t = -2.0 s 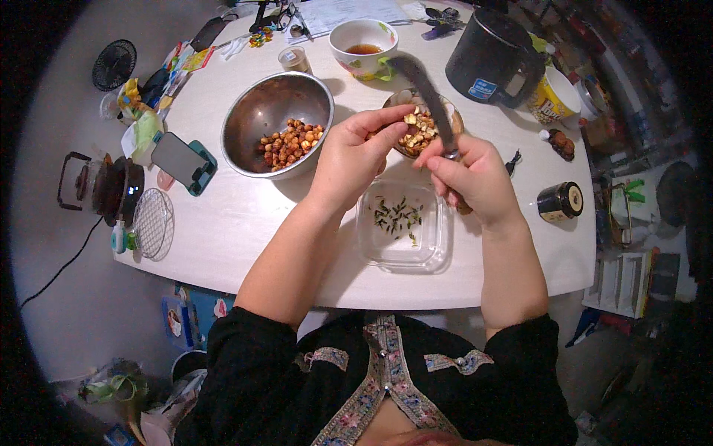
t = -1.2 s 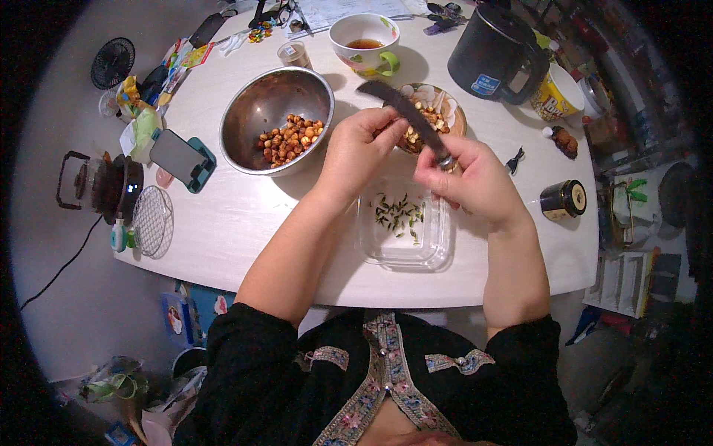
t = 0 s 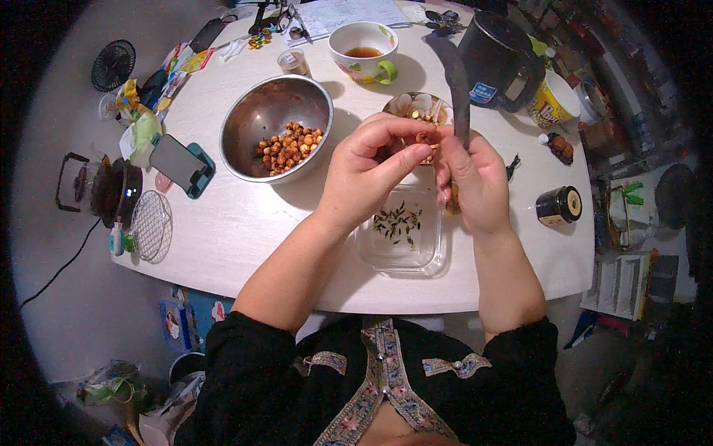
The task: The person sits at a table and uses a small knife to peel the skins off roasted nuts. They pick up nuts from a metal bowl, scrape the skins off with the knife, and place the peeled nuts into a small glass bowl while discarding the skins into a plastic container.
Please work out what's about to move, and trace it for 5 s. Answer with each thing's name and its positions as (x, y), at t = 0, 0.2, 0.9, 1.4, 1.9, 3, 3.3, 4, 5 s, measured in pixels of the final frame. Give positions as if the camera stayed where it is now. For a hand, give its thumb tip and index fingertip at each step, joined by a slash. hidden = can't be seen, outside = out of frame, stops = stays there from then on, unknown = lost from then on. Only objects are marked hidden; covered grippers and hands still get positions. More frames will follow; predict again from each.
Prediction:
small knife with wooden handle: (462, 116) (442, 123) (414, 134) (413, 139) (409, 140) (450, 116) (447, 120) (439, 122) (466, 110)
handful of brown nuts: (384, 153) (383, 151) (362, 147) (361, 144) (365, 148) (379, 150) (384, 153) (382, 143) hidden
brown nut: (424, 139) (420, 138) (405, 139) (403, 141) (402, 146) (422, 138) (424, 141) (417, 142) (446, 129)
left hand: (424, 151)/(429, 130) (419, 147)/(424, 127) (407, 149)/(398, 137) (406, 152)/(401, 142) (410, 156)/(403, 146) (416, 150)/(419, 129) (416, 153)/(417, 139) (412, 136)/(415, 134) (408, 208)/(414, 196)
right hand: (444, 141)/(432, 139) (443, 146)/(432, 136) (425, 156)/(418, 135) (425, 162)/(416, 147) (422, 163)/(417, 147) (429, 142)/(430, 140) (429, 144)/(433, 142) (415, 153)/(417, 147) (448, 132)/(449, 125)

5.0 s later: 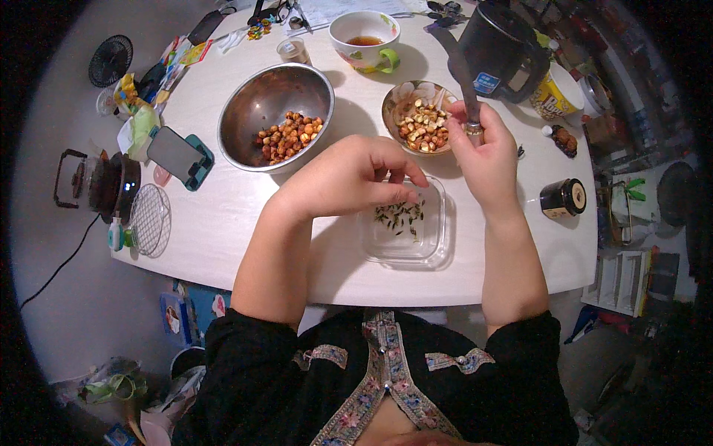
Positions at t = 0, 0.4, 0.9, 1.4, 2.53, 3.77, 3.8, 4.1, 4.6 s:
small knife with wooden handle: (470, 99) (462, 104) (471, 102) (450, 110) (423, 117) (417, 123) stops
brown nut: (450, 118) (436, 125) (439, 129) hidden hidden hidden hidden hidden hidden
left hand: (411, 198)/(418, 186) (405, 187)/(424, 181) (403, 164)/(426, 126) (407, 133)/(403, 69) (408, 133)/(407, 112) (408, 132)/(410, 117) (408, 133)/(411, 117) (415, 138)/(414, 122) (412, 131)/(416, 116)
right hand: (452, 122)/(454, 114) (440, 132)/(440, 123) (443, 135)/(443, 126) (421, 153)/(424, 128) (433, 147)/(423, 142) (426, 148)/(425, 133) (426, 148)/(425, 133) (426, 147)/(432, 142) (426, 146)/(431, 136)

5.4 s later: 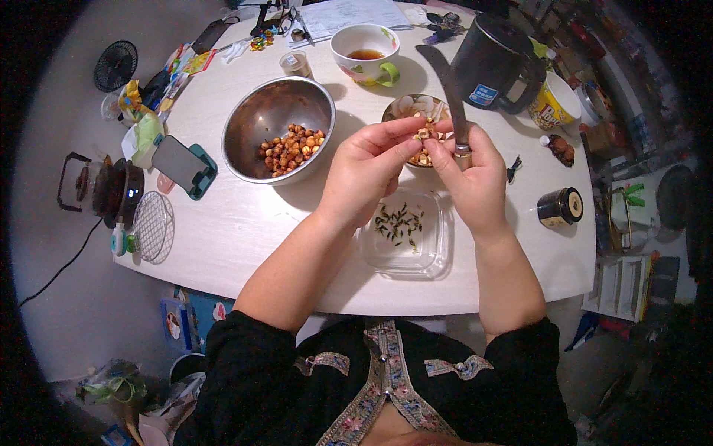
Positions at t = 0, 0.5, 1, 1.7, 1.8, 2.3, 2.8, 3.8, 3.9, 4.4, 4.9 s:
small knife with wooden handle: (459, 118) (472, 110) (447, 121) (445, 125) (446, 125) (431, 138) (458, 118) (422, 148) (422, 146) (471, 117) (427, 129)
brown nut: (423, 136) (440, 128) (427, 140) (427, 153) (430, 155) (421, 168) (438, 138) hidden hidden hidden hidden
brown nut: hidden hidden hidden hidden hidden hidden hidden hidden hidden (428, 139) (410, 124)
left hand: (414, 142)/(420, 123) (416, 141)/(424, 135) (413, 137)/(419, 129) (410, 138)/(422, 132) (414, 150)/(423, 138) (409, 167)/(413, 158) (399, 169)/(398, 165) (375, 112)/(406, 97) (381, 118)/(407, 99) (422, 146)/(427, 128) (402, 129)/(412, 117)
right hand: (432, 142)/(438, 133) (448, 129)/(455, 118) (431, 142)/(425, 138) (431, 157)/(425, 154) (433, 158)/(425, 154) (422, 170)/(418, 169) (439, 146)/(441, 132) (403, 178)/(405, 160) (405, 179)/(407, 163) (439, 144)/(439, 137) (433, 150)/(432, 133)

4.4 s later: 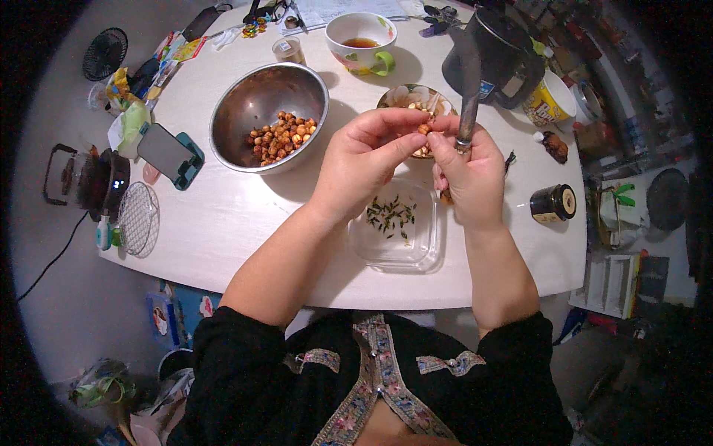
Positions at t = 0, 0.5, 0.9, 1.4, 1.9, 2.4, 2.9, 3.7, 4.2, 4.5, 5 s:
small knife with wooden handle: (469, 108) (423, 119) (417, 118) (411, 120) (409, 119) (413, 116) (406, 122) (453, 108) (455, 106) (442, 112) (449, 109)
brown nut: (423, 129) (406, 114) (407, 116) (409, 119) (405, 118) (407, 121) (404, 126) (416, 132) (422, 120) (419, 131) (416, 137)
left hand: (418, 136)/(422, 118) (398, 118)/(408, 106) (399, 122)/(405, 108) (405, 127)/(406, 112) (404, 126)/(404, 112) (401, 124)/(406, 112) (394, 131)/(399, 115) (405, 139)/(415, 121) (408, 123)/(412, 108) (409, 127)/(412, 125) (407, 123)/(415, 128)
right hand: (435, 135)/(435, 127) (428, 141)/(428, 123) (423, 141)/(424, 124) (421, 144)/(422, 129) (416, 141)/(422, 133) (417, 140)/(425, 135) (412, 142)/(418, 135) (426, 132)/(428, 128) (430, 128)/(431, 128) (422, 139)/(422, 138) (425, 138)/(422, 137)

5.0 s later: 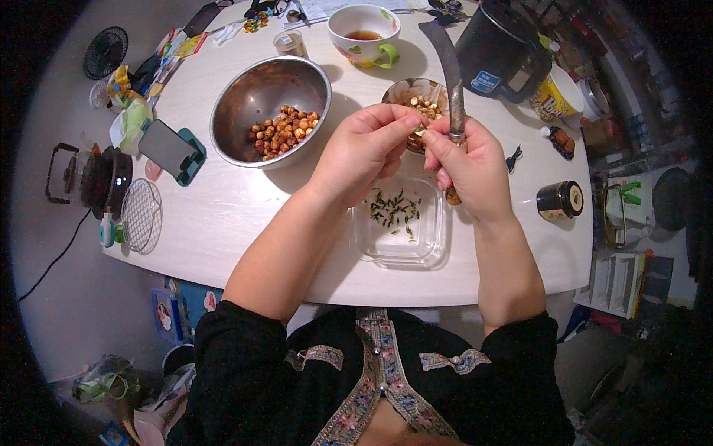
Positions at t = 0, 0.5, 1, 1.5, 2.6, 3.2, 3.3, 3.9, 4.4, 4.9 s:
small knife with wooden handle: (456, 103) (461, 104) (448, 115) (477, 94) (427, 128) (424, 130) (451, 117) (444, 110) (423, 116) (418, 119)
brown nut: (421, 130) (431, 123) (424, 133) (447, 118) hidden hidden hidden hidden hidden hidden
left hand: (412, 116)/(420, 121) (414, 134)/(418, 121) (411, 133)/(411, 123) (412, 151)/(410, 152) (373, 89)/(427, 93) (379, 94)/(425, 96) (398, 105)/(431, 108) (407, 114)/(422, 97) (406, 121)/(413, 109) (414, 127)/(421, 112)
right hand: (431, 132)/(428, 131) (434, 130)/(435, 129) (428, 139)/(435, 134) (449, 121)/(450, 121) (412, 154)/(417, 137) (410, 160)/(414, 136) (417, 153)/(423, 132) (440, 135)/(442, 118) (430, 139)/(428, 121) (430, 142)/(430, 123)

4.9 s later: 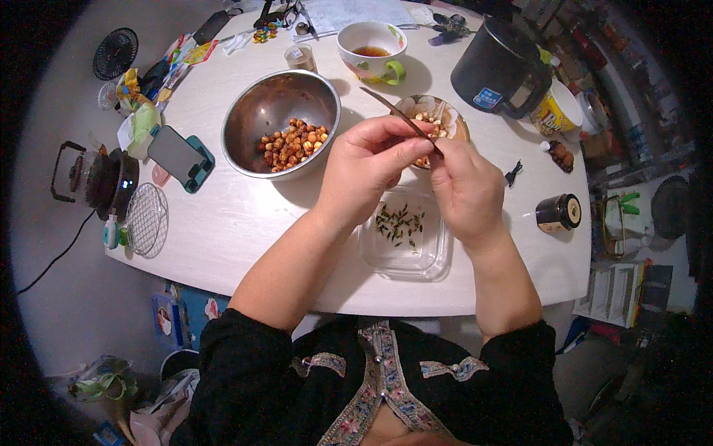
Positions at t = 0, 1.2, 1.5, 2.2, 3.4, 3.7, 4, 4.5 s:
small knife with wooden handle: (423, 136) (469, 119) (468, 117) (476, 115) (474, 121) (420, 149) (445, 136) (471, 127)
brown nut: hidden hidden hidden hidden hidden (399, 163) (414, 158) (434, 142)
left hand: (419, 144)/(426, 129) (421, 141)/(426, 127) (430, 155)/(433, 128) (418, 144)/(416, 119) (376, 115)/(421, 129) (330, 96)/(410, 92) (364, 100)/(428, 100) (422, 144)/(427, 124)
right hand: (434, 158)/(434, 141) (440, 142)/(441, 132) (443, 141)/(442, 138) (448, 135)/(453, 125) (440, 149)/(445, 140) (406, 175)/(414, 150) (419, 169)/(422, 147) (442, 154)/(442, 137)

